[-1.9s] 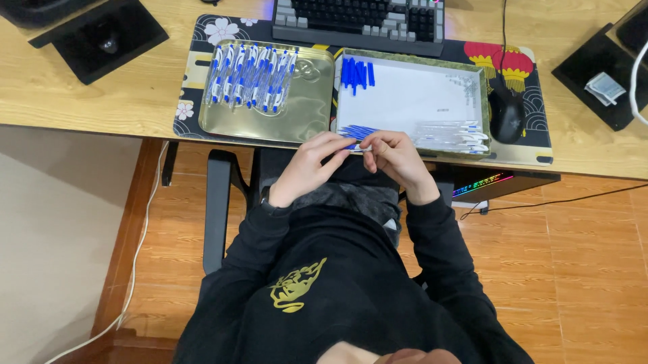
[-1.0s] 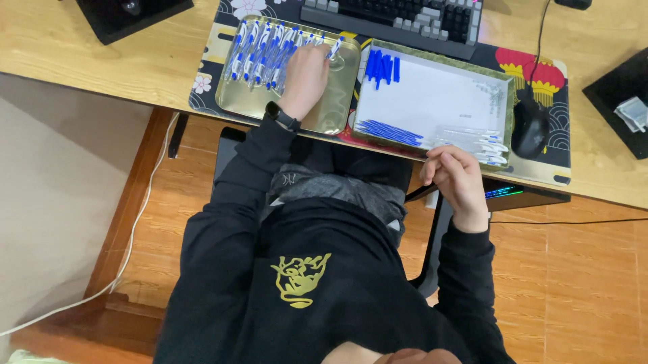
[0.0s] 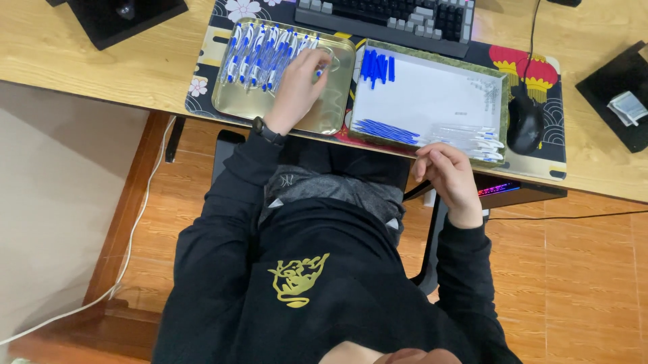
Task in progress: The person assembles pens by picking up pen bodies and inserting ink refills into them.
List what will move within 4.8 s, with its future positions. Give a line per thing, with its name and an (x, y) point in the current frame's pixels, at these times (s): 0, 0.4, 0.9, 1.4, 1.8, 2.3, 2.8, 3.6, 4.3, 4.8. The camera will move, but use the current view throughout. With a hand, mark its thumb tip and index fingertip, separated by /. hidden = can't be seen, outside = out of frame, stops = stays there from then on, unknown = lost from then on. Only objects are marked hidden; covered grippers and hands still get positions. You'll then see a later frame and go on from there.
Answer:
assembled blue and white pen: (319, 71) (322, 75) (303, 73) (314, 73) stops
clear pen body with white clip: hidden hidden hidden hidden hidden hidden hidden (373, 107) (327, 121) (347, 120)
left hand: (325, 73)/(331, 65) (317, 78)/(320, 74) (302, 67)/(302, 74) (328, 101)/(327, 102) (332, 112)/(333, 113) (338, 117)/(339, 116) (339, 117)/(341, 118) (351, 128)/(361, 111) (334, 118)/(330, 111) (346, 123)/(357, 117)
right hand: (430, 151)/(417, 154) (430, 152)/(417, 154) (439, 145)/(425, 148) (451, 114)/(447, 107) (406, 125)/(405, 120) (443, 126)/(445, 121) (453, 126)/(453, 122) (395, 108)/(392, 92) (396, 94)/(397, 99) (473, 72)/(478, 81)

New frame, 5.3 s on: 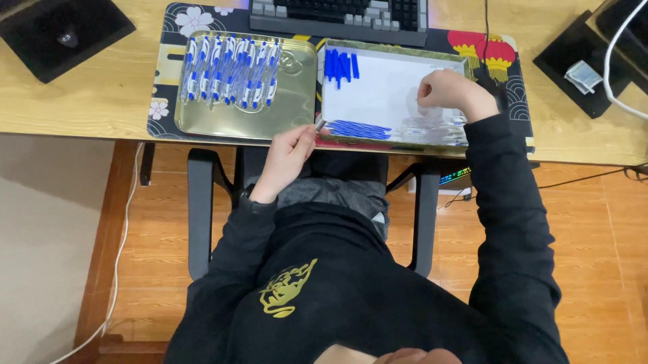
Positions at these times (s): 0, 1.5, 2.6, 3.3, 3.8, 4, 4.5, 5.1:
clear pen body with white clip: (317, 128) (315, 137) (308, 137) (305, 137) (307, 141) (306, 141) (306, 141) (286, 121)
left hand: (313, 129)/(328, 138) (324, 139)/(330, 126) (321, 135)/(328, 119) (320, 137)/(323, 130) (322, 139)/(330, 130) (322, 138)/(329, 131) (323, 139)/(329, 130) (298, 122)/(288, 103)
right hand: (422, 104)/(423, 108) (349, 126)/(352, 116) (356, 116)/(353, 112) (358, 113)/(349, 116) (363, 106)/(352, 115) (362, 107)/(352, 117) (357, 113)/(348, 114) (409, 61)/(406, 60)

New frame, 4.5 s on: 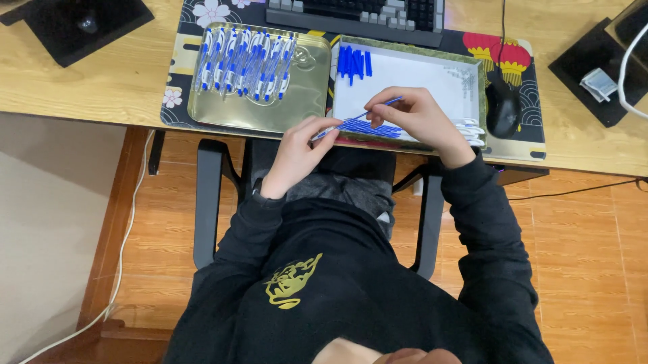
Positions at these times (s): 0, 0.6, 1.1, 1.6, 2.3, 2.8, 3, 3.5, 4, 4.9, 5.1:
clear pen body with white clip: (320, 134) (301, 113) (324, 122) (318, 119) (329, 135) (337, 146) (337, 147) (331, 146) (336, 148) (342, 148) (347, 137)
blue pen plunger: (368, 63) (368, 63) (368, 63) (378, 63) (374, 96) (369, 135) (367, 135) (359, 137) (361, 141) hidden hidden
left hand: (337, 133)/(344, 124) (313, 114)/(304, 95) (329, 124)/(333, 111) (322, 120)/(327, 109) (338, 137)/(345, 122) (353, 147)/(356, 135) (351, 144)/(354, 135) (346, 141)/(349, 134) (351, 146)/(353, 138) (357, 155)/(351, 135) (340, 142)/(346, 133)
right hand: (372, 108)/(364, 109) (425, 60)/(423, 58) (382, 73)/(376, 63) (382, 77)/(383, 75) (374, 98)/(370, 84) (362, 130)/(358, 124) (363, 130)/(359, 125) (355, 136)/(350, 129) (351, 142)/(350, 135) (355, 141)/(355, 140) (367, 130)/(361, 130)

